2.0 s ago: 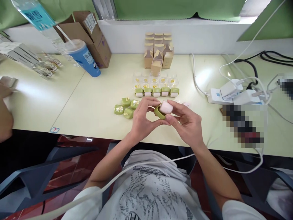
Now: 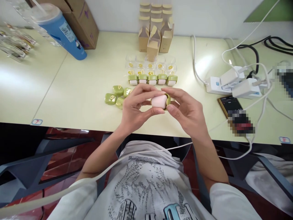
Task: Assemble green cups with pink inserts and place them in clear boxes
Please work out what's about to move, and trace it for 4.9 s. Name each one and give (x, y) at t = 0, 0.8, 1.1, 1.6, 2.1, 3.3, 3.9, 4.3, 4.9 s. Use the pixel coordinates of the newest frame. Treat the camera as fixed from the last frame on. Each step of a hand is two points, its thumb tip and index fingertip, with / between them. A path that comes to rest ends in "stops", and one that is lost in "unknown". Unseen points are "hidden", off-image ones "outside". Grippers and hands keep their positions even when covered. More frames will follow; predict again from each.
green cup with gold ring: (167, 101) (168, 90) (172, 90) (182, 91) (139, 85) hidden hidden (135, 86) (135, 86)
pink insert: (159, 101) (162, 91) (165, 91) (176, 90) (136, 90) hidden hidden hidden (136, 91)
green cup with gold ring: (128, 92) (128, 92) (128, 92) (128, 92) (124, 98) (119, 82) (142, 80) (167, 99) (168, 101)
pink insert: hidden hidden hidden hidden (187, 107) (187, 107) (200, 99) (186, 97) (175, 102)
left hand: (166, 113)/(165, 92) (165, 107)/(159, 88) (167, 112)/(164, 87) (137, 93)/(137, 87) (131, 102)/(130, 95) (132, 90)/(128, 78) (141, 85)/(146, 76) (163, 111)/(163, 90) (167, 114)/(168, 94)
right hand: (165, 108)/(163, 90) (168, 96)/(168, 81) (170, 95)/(172, 80) (186, 86)/(177, 79) (138, 90)/(134, 82) (197, 75)/(202, 65) (192, 100)/(193, 95) (182, 100)/(185, 86) (171, 104)/(173, 95)

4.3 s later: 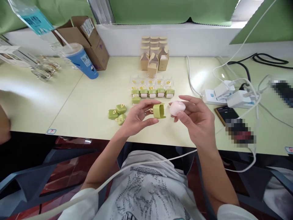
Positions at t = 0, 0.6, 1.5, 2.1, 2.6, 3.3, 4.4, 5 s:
green cup with gold ring: (159, 111) (161, 113) (160, 115) (156, 114) (162, 117) (165, 113) (170, 101) (141, 100)
pink insert: (177, 109) (169, 113) (163, 114) (160, 114) (160, 117) (160, 111) (169, 101) (157, 102)
left hand: (160, 121)/(159, 103) (164, 124)/(164, 106) (165, 125)/(168, 105) (165, 122)/(163, 110) (168, 123)/(162, 114) (161, 115)/(159, 107) (135, 99)/(140, 100) (138, 104)/(139, 99)
right hand: (175, 112)/(177, 100) (166, 115)/(168, 107) (161, 118)/(162, 111) (166, 118)/(165, 114) (168, 122)/(165, 118) (157, 119)/(161, 106) (169, 108)/(174, 95) (143, 102)/(141, 99)

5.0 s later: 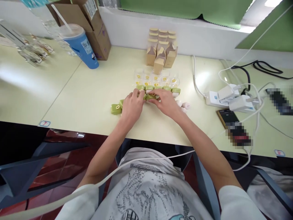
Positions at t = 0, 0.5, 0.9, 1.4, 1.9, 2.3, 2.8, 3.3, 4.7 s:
pink insert: (165, 100) (155, 100) (149, 100) stops
green cup with gold ring: (116, 109) (116, 109) (116, 107) (106, 103) (157, 106) (166, 116) (168, 116) (167, 114) (172, 116)
pink insert: hidden (182, 110) (182, 110) (184, 112) (186, 108) (180, 118) (179, 117) (175, 113) (174, 114)
left hand: (142, 100)/(143, 95) (141, 99)/(142, 98) (121, 108)/(123, 98) (108, 108)/(109, 95) (157, 116)/(155, 101) (165, 123)/(172, 109) (170, 126)/(177, 109) (173, 123)/(170, 109) (175, 122)/(177, 108)
right hand: (147, 99)/(146, 96) (149, 96)/(145, 95) (178, 101)/(175, 97) (183, 115)/(181, 109) (183, 114)/(182, 104) (178, 121)/(174, 109) (178, 118)/(175, 110) (175, 116)/(174, 108) (178, 120)/(177, 110)

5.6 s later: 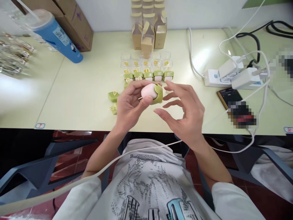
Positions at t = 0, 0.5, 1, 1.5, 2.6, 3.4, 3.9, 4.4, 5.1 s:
green cup with gold ring: (157, 94) (170, 89) (164, 93) (164, 96) (171, 87) (148, 85) stops
pink insert: (149, 92) (166, 86) (158, 93) (158, 97) (164, 90) (153, 90) (149, 90) (149, 90) hidden
green cup with gold ring: (114, 109) (114, 109) (114, 109) (114, 109) (114, 109) (114, 109) (114, 109) (117, 107) (146, 98)
pink insert: hidden hidden hidden hidden hidden hidden hidden (171, 90) (163, 101)
left hand: (154, 100)/(154, 85) (160, 107)/(162, 88) (159, 102)/(155, 87) (161, 107)/(159, 92) (131, 93)/(139, 96) (132, 93)/(134, 95) (112, 74)/(118, 88) (120, 112)/(115, 107) (147, 112)/(150, 92)
right hand: (157, 107)/(159, 87) (165, 96)/(171, 77) (160, 104)/(162, 80) (160, 107)/(157, 82) (166, 102)/(171, 78) (149, 88)/(145, 84) (152, 83)/(152, 77) (172, 93)/(168, 88) (163, 111)/(162, 95)

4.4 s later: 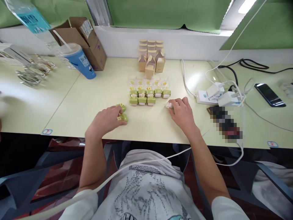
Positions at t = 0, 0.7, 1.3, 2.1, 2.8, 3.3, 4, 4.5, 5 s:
green cup with gold ring: (123, 118) (151, 111) (153, 115) (154, 115) (155, 117) (155, 119) (154, 117) (157, 115) (159, 115)
pink insert: (169, 105) (163, 114) (161, 114) (162, 115) (165, 117) (163, 118) (159, 120) (157, 113) (159, 114)
left hand: (125, 122)/(120, 118) (150, 122)/(153, 107) (158, 124)/(159, 108) (157, 128)/(159, 108) (157, 132)/(160, 109) (159, 132)/(160, 111) (163, 123)/(159, 114) (161, 118)/(160, 108) (165, 123)/(162, 110)
right hand: (170, 108)/(167, 103) (163, 122)/(162, 109) (163, 117)/(160, 109) (164, 119)/(162, 109) (166, 122)/(165, 111) (162, 124)/(164, 113) (157, 128)/(161, 115) (163, 120)/(161, 109) (167, 119)/(159, 110)

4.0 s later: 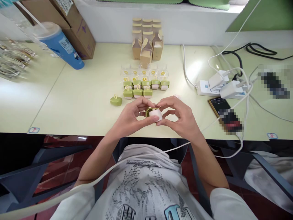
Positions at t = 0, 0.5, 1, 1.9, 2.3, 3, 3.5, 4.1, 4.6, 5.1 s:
green cup with gold ring: (150, 112) (153, 109) (156, 109) (160, 104) (163, 102) (168, 91) (157, 92) stops
pink insert: (156, 115) (153, 107) (156, 108) (152, 102) (157, 99) hidden hidden (157, 96) (157, 96) hidden
green cup with gold ring: (116, 101) (116, 101) (116, 101) (116, 101) (116, 101) (116, 101) hidden hidden (108, 96) (146, 103)
pink insert: hidden (177, 98) (177, 98) (177, 98) hidden hidden hidden hidden (177, 96) (165, 100)
left hand: (161, 119)/(156, 108) (157, 113)/(156, 102) (162, 119)/(160, 104) (155, 107)/(155, 96) (157, 111)/(154, 90) (146, 104)/(149, 98) (130, 96)/(131, 88) (128, 99)/(125, 81) (116, 97)/(112, 92) (151, 114)/(150, 91)
right hand: (154, 124)/(158, 109) (160, 115)/(158, 102) (165, 114)/(156, 103) (153, 113)/(155, 93) (159, 108)/(165, 92) (166, 98)/(172, 82) (160, 93)/(155, 88) (164, 94)/(163, 83) (171, 99)/(170, 90) (162, 110)/(162, 93)

